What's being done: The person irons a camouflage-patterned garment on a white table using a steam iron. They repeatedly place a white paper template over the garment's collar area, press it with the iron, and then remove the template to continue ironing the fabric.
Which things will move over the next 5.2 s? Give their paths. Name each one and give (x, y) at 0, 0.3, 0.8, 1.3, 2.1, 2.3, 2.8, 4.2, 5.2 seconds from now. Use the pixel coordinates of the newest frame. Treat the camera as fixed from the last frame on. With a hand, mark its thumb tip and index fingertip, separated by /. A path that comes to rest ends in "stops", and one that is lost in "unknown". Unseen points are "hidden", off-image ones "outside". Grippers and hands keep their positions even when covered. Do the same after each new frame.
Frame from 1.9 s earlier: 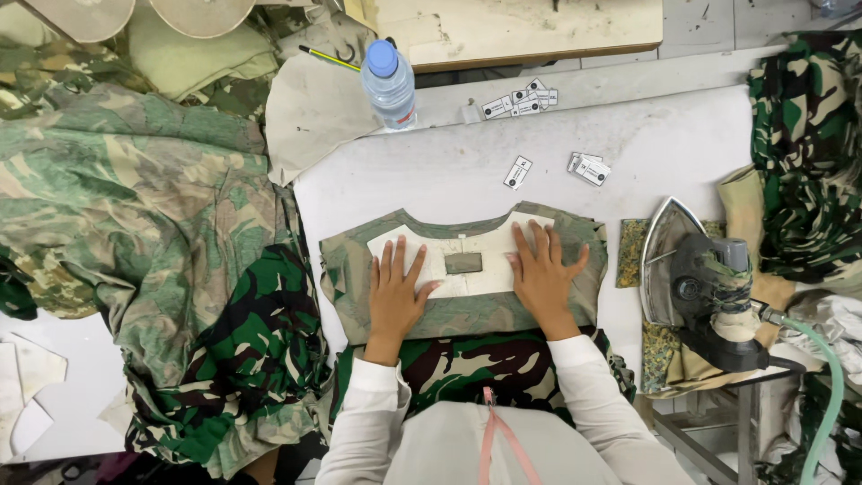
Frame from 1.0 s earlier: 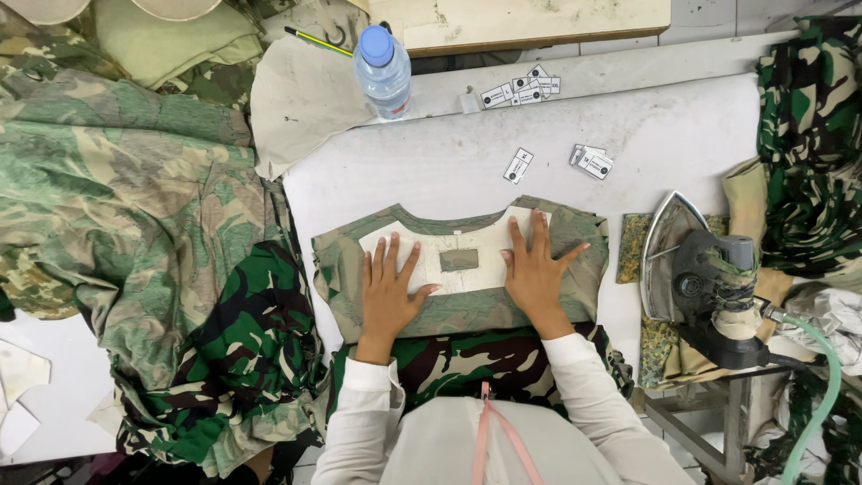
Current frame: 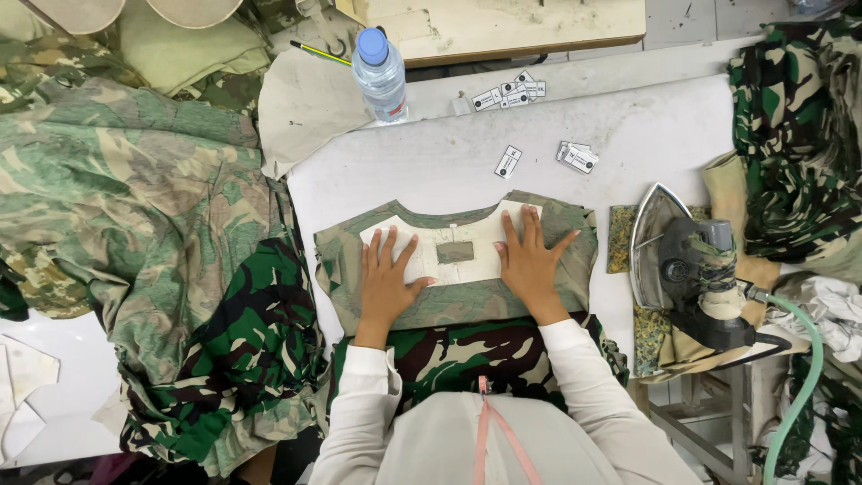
white paper collar template: (454, 251) (454, 247) (456, 235) (454, 228) (447, 229) (444, 230) (444, 231) (445, 233) (243, 310)
steam iron with green hose: (684, 269) (684, 269) (684, 269) (684, 269) (684, 269) (684, 269) (684, 269) (479, 274) (677, 273)
small white size label: (508, 162) (508, 162) (501, 165) (498, 162) (449, 238) (444, 244) (445, 246) hidden (453, 260)
left hand: (438, 282)/(416, 240) (437, 284)/(416, 240) (432, 277)/(414, 236) (429, 274)/(412, 232) (424, 273)/(418, 231) (424, 277)/(430, 244) (423, 277)/(433, 251) (429, 277)/(420, 236) (224, 379)/(172, 394)
right hand: (498, 242)/(503, 215) (512, 180)/(525, 156) (509, 159)/(527, 153) (499, 171)/(506, 160) (457, 237)/(458, 235) (453, 239)/(457, 238) (450, 244)/(463, 237) (450, 256)/(468, 236) (680, 235)/(716, 225)

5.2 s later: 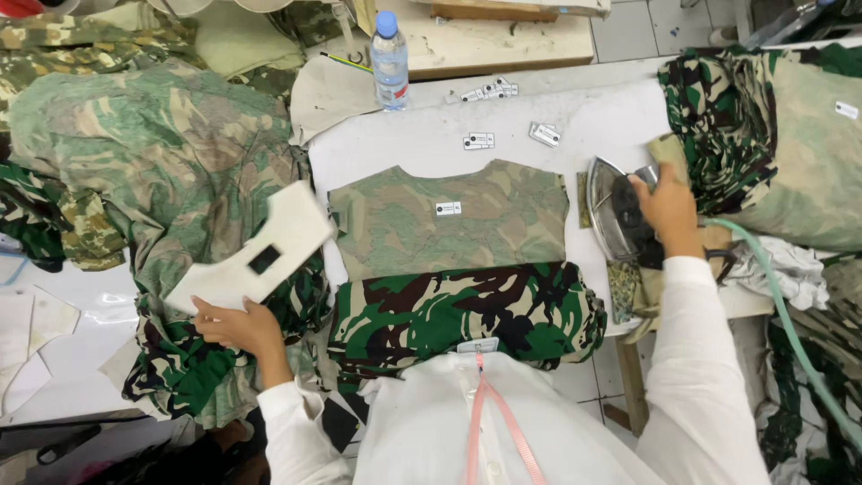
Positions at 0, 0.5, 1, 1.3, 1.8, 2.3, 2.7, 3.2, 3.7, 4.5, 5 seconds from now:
white paper collar template: (263, 260) (247, 271) stops
camouflage shirt panel: hidden (467, 307) (464, 309) (464, 309) (467, 312) (472, 256) (454, 228) (447, 226) (448, 231) (451, 226) (446, 224)
left hand: (244, 302)/(201, 300) (417, 354)/(420, 335) (412, 343)/(405, 345) (407, 335)/(405, 339) (403, 328)/(401, 334) (383, 266)/(385, 251) (388, 183)/(390, 163) (361, 194)/(346, 173) (393, 197)/(386, 196) (397, 195)/(389, 173) (204, 316)/(180, 335)
right hand: (631, 177)/(660, 172) (522, 338)/(534, 336) (532, 315)/(534, 318) (536, 305)/(538, 310) (535, 317)/(532, 309) (563, 227)/(558, 225) (505, 177)/(505, 163) (493, 195)/(497, 170) (486, 199)/(484, 179) (501, 192)/(513, 169) (507, 199)/(487, 169)

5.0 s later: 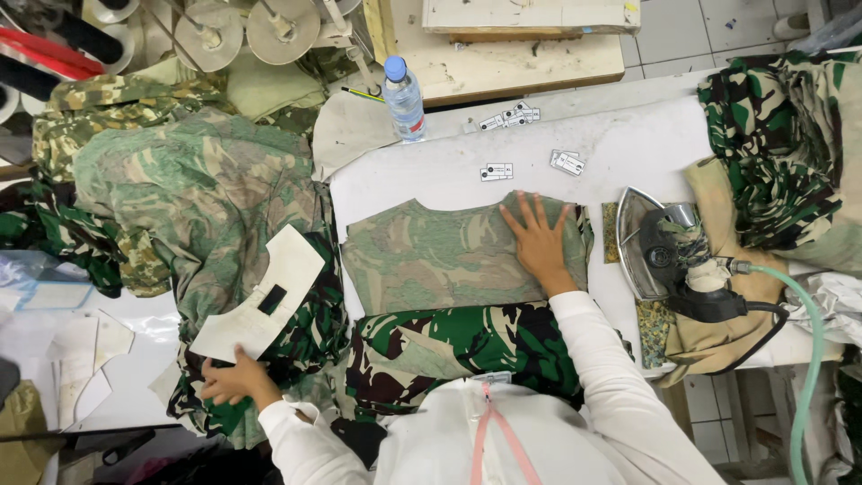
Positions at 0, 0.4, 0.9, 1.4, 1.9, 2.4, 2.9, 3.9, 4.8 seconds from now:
white paper collar template: (271, 300) (248, 294) (454, 254) (454, 251) (460, 251) (461, 251) (451, 244) (466, 253) (463, 251)
left hand: (233, 346)/(211, 364) (230, 324)/(239, 345) (397, 266)/(390, 268) (423, 258)/(415, 232) (434, 257)/(418, 232) (439, 258)/(419, 233) (324, 371)/(371, 406) (442, 270)/(428, 232) (436, 261)/(423, 225)
right hand: (523, 234)/(501, 205) (526, 223)/(533, 198) (549, 227)/(564, 191) (507, 222)/(504, 201) (494, 231)/(495, 208) (493, 232)/(498, 208) (491, 229)/(496, 204) (501, 238)/(505, 214) (497, 229)/(502, 209)

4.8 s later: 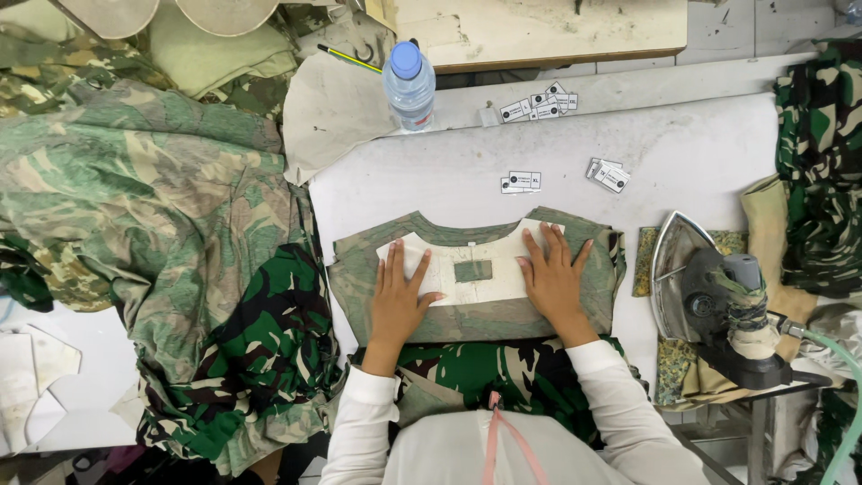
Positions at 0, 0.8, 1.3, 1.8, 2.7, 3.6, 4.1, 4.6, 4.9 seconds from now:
white paper collar template: (471, 271) (473, 267) (471, 257) (463, 247) (464, 246) (461, 255) (448, 253) (434, 259) (248, 349)
steam iron with green hose: (711, 296) (711, 296) (711, 296) (711, 296) (711, 296) (515, 291) (491, 274) (570, 295) (708, 302)
small white size label: (525, 181) (525, 181) (530, 181) (468, 268) (467, 273) (458, 283) (465, 282) (471, 282) (475, 281)
left hand: (444, 297)/(429, 252) (444, 298)/(443, 259) (442, 298)/(441, 260) (435, 290)/(445, 260) (436, 288)/(452, 262) (437, 291)/(450, 265) (416, 281)/(386, 259) (370, 313)/(335, 298) (242, 425)/(201, 444)
right hand: (518, 259)/(524, 234) (536, 223)/(544, 210) (536, 174)/(542, 174) (475, 256)/(475, 251) (516, 251)/(530, 230) (503, 302)/(511, 267) (461, 269)/(482, 250) (559, 294)/(584, 273) (729, 293)/(770, 272)

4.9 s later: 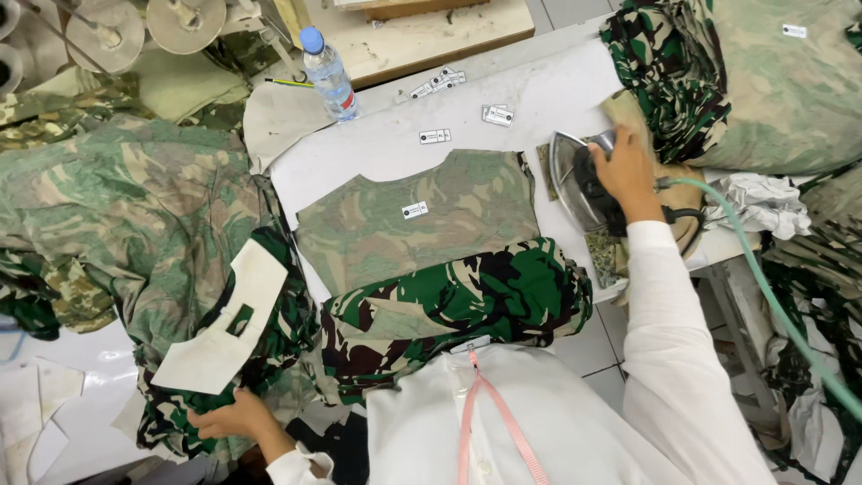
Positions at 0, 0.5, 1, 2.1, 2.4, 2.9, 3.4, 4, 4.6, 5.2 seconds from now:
white paper collar template: (238, 321) (240, 319) (240, 319) (240, 319) (239, 318) (236, 316) (405, 208) (425, 213) stops
camouflage shirt panel: hidden (451, 298) (438, 240) (424, 225) stops
left hand: (237, 383)/(200, 399) (412, 330)/(411, 300) (336, 253)/(328, 255) (349, 279)/(319, 229) (212, 379)/(181, 408) (194, 362)/(188, 373) (319, 213)/(311, 211) (401, 219)/(382, 196) (406, 221)/(380, 194) (404, 231)/(381, 197)
right hand: (588, 147)/(613, 128) (520, 295)/(514, 293) (534, 204)/(522, 189) (439, 249)/(422, 239) (431, 263)/(423, 264) (481, 200)/(475, 190) (504, 184)/(497, 170) (447, 197)/(445, 172) (452, 195)/(454, 170) (444, 198)/(444, 174)

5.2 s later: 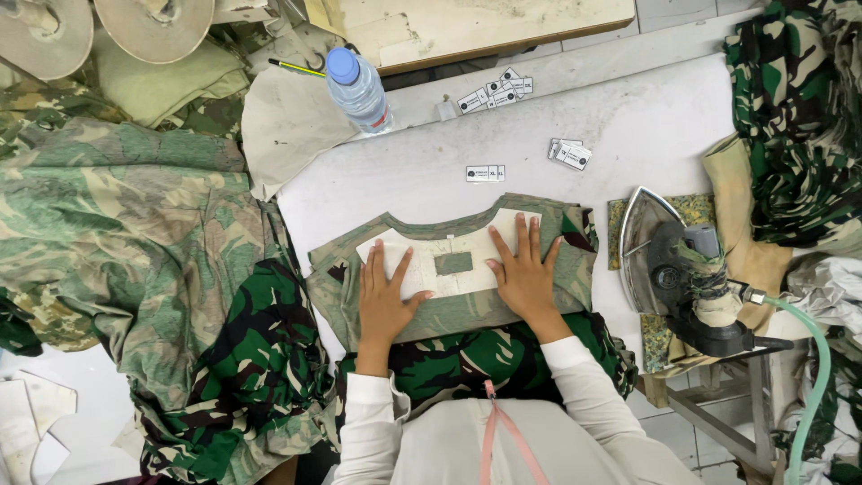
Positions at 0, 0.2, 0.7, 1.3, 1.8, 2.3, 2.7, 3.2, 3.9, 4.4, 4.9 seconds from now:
small white size label: (482, 174) (482, 174) (482, 174) (482, 174) (482, 174) (472, 183) (468, 164) (471, 166) (482, 168) (453, 260) (454, 262)
small white size label: hidden hidden hidden hidden hidden hidden (465, 223) (443, 233) stops
left hand: (435, 297)/(411, 251) (434, 294)/(409, 250) (435, 295)/(410, 250) (438, 297)/(413, 252) (438, 298)/(414, 252) (438, 294)/(416, 250) (434, 292)/(413, 249) (433, 294)/(412, 250) (431, 293)/(410, 249) (431, 294)/(426, 251) (434, 295)/(443, 266)
right hand: (488, 261)/(490, 230) (487, 260)/(490, 228) (488, 260)/(490, 228) (490, 261)/(492, 230) (492, 261)/(494, 232) (476, 177)/(481, 165) (470, 178)/(470, 155) (481, 165)/(484, 154) (489, 175)/(490, 170) (461, 257)/(462, 250) (465, 252)/(471, 251)

